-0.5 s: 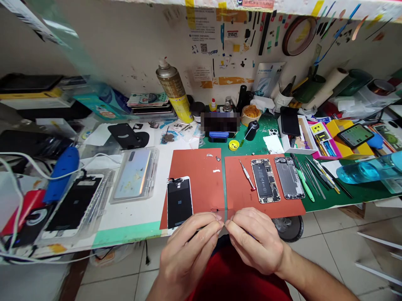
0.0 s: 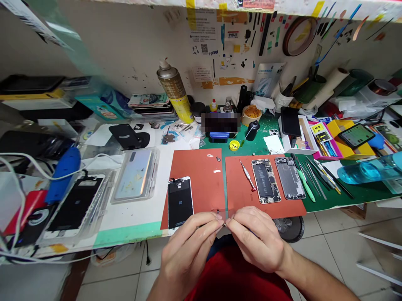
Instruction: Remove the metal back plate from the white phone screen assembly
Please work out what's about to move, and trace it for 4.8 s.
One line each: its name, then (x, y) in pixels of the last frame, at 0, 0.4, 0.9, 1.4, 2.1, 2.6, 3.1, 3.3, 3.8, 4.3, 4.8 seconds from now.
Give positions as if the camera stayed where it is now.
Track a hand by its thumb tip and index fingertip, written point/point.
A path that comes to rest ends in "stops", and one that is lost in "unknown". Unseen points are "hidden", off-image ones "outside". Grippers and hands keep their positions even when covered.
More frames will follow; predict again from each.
thin grey metal back plate: (224, 222) (225, 222) (224, 224) (225, 222) (216, 215) (204, 185) (185, 154) (181, 157) stops
white phone screen assembly: (180, 202) (180, 202) (180, 202) (180, 202) (180, 202) (180, 202) (180, 202) (180, 202) (180, 202) (184, 205) (189, 232)
left hand: (211, 229)/(224, 226) (212, 229)/(224, 226) (211, 229)/(224, 227) (213, 224)/(225, 222) (213, 266)/(230, 251) unknown
right hand: (236, 228)/(223, 226) (238, 227)/(225, 224) (236, 230)/(224, 229) (233, 226)/(223, 224) (235, 212)/(234, 224) (215, 185)/(218, 193) (187, 150)/(192, 145) (190, 154)/(191, 155) (184, 204)/(190, 197) (186, 204)/(195, 194) (187, 230)/(188, 228)

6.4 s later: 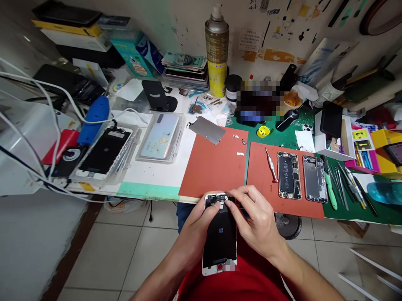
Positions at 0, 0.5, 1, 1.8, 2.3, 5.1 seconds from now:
white phone screen assembly: (220, 234) (221, 236) (221, 236) (223, 231) (225, 231) (210, 221)
small black flex cable: (217, 199) (217, 200) (218, 201) (220, 208) (220, 208) (200, 193)
left hand: (222, 200)/(224, 198) (224, 204)/(226, 203) (225, 203)/(227, 202) (229, 209)/(227, 201) (229, 207)/(227, 200) (203, 196)/(207, 194)
right hand: (233, 201)/(226, 194) (234, 199)/(226, 197) (237, 200)/(227, 199) (235, 205)/(228, 199) (236, 208)/(230, 201) unknown

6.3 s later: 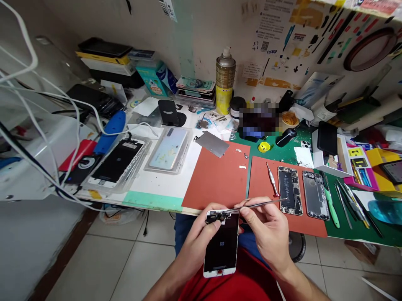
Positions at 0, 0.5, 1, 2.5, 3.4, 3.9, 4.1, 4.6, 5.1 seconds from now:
white phone screen assembly: (221, 243) (222, 243) (222, 244) (224, 242) (223, 231) (223, 230) (224, 230) (223, 235) (230, 246)
metal tweezers: (250, 207) (254, 206) (254, 204) (257, 205) (257, 219) (257, 218) (256, 217) (258, 213) (270, 203)
small black flex cable: (217, 216) (218, 218) (219, 220) (220, 223) (217, 238) (219, 238) (219, 238) (220, 243) (259, 277)
left hand: (223, 217)/(225, 215) (224, 219)/(227, 217) (224, 220)/(227, 218) (225, 219)/(225, 223) (223, 230)/(233, 228) (225, 231)/(235, 228) (224, 231)/(233, 227) (226, 235)/(235, 233) (231, 210)/(227, 216)
right hand: (243, 208)/(244, 209) (243, 208)/(245, 210) (243, 207)/(245, 210) (243, 210)/(245, 211) (249, 222)/(251, 220) (249, 221)/(251, 220) (249, 219)/(251, 219) (246, 219)/(248, 220) (260, 204)/(262, 202)

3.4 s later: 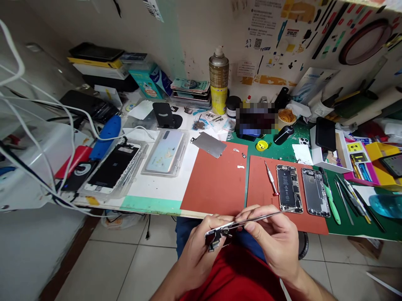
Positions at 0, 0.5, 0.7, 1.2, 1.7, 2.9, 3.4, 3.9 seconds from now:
white phone screen assembly: (221, 233) (222, 232) (222, 232) (222, 237) (229, 247) (198, 271) (193, 284) (201, 270)
metal tweezers: (254, 220) (254, 219) (253, 218) (256, 214) (268, 203) (246, 246) (263, 171) (271, 179)
small black flex cable: (215, 241) (217, 241) (218, 241) (218, 246) (259, 280) hidden (241, 178) (254, 163)
left hand: (222, 232)/(232, 229) (223, 233)/(233, 229) (223, 233)/(232, 229) (224, 237)/(233, 235) (229, 211)/(226, 217) (199, 236)/(191, 238) (195, 244)/(192, 242) (202, 232)/(202, 227)
right hand: (246, 223)/(249, 222) (247, 223)/(249, 222) (246, 220)/(248, 220) (244, 220)/(245, 221) (258, 204)/(260, 201) (248, 248)/(247, 250) (247, 177)/(251, 182) (261, 163)/(262, 165)

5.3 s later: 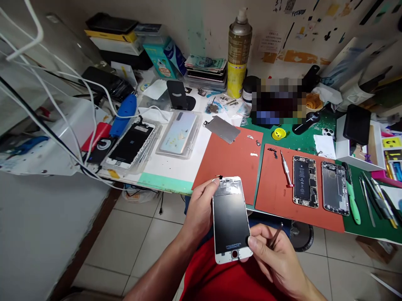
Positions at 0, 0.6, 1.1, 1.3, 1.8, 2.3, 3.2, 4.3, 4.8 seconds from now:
white phone screen assembly: (230, 220) (229, 225) (229, 224) (229, 223) (228, 220) (227, 217) (228, 215) (228, 206) (227, 199)
metal tweezers: (275, 237) (275, 242) (274, 241) (273, 241) (271, 240) (268, 241) (266, 241) (265, 233) (271, 237)
left hand: (222, 178)/(223, 189) (217, 178)/(214, 197) (217, 179)/(209, 200) (217, 178)/(211, 198) (219, 183)/(218, 196) (220, 185)/(223, 197) (226, 189)/(228, 187) (217, 178)/(247, 196) (212, 177)/(235, 181)
right hand: (249, 238)/(243, 245) (248, 244)/(243, 252) (247, 242)/(243, 251) (247, 242)/(244, 250) (246, 241)/(243, 250) (242, 237)/(239, 248) (243, 235)/(239, 245) (245, 227)/(237, 243) (245, 228)/(238, 227)

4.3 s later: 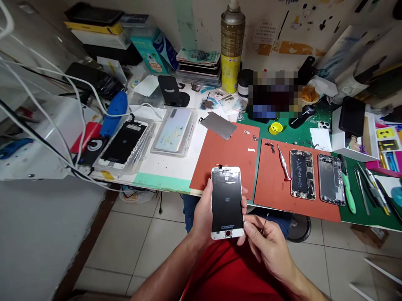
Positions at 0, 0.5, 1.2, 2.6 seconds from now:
white phone screen assembly: (227, 202) (226, 195) (221, 193) (224, 197)
metal tweezers: (264, 227) (270, 230) (260, 229) (260, 247)
left hand: (214, 175)/(246, 191) (210, 174)/(232, 177) (198, 174)/(234, 167) (208, 182)/(235, 174)
right hand: (244, 222)/(236, 237) (244, 223)/(237, 222) (237, 224)/(233, 227) (235, 235)/(242, 241)

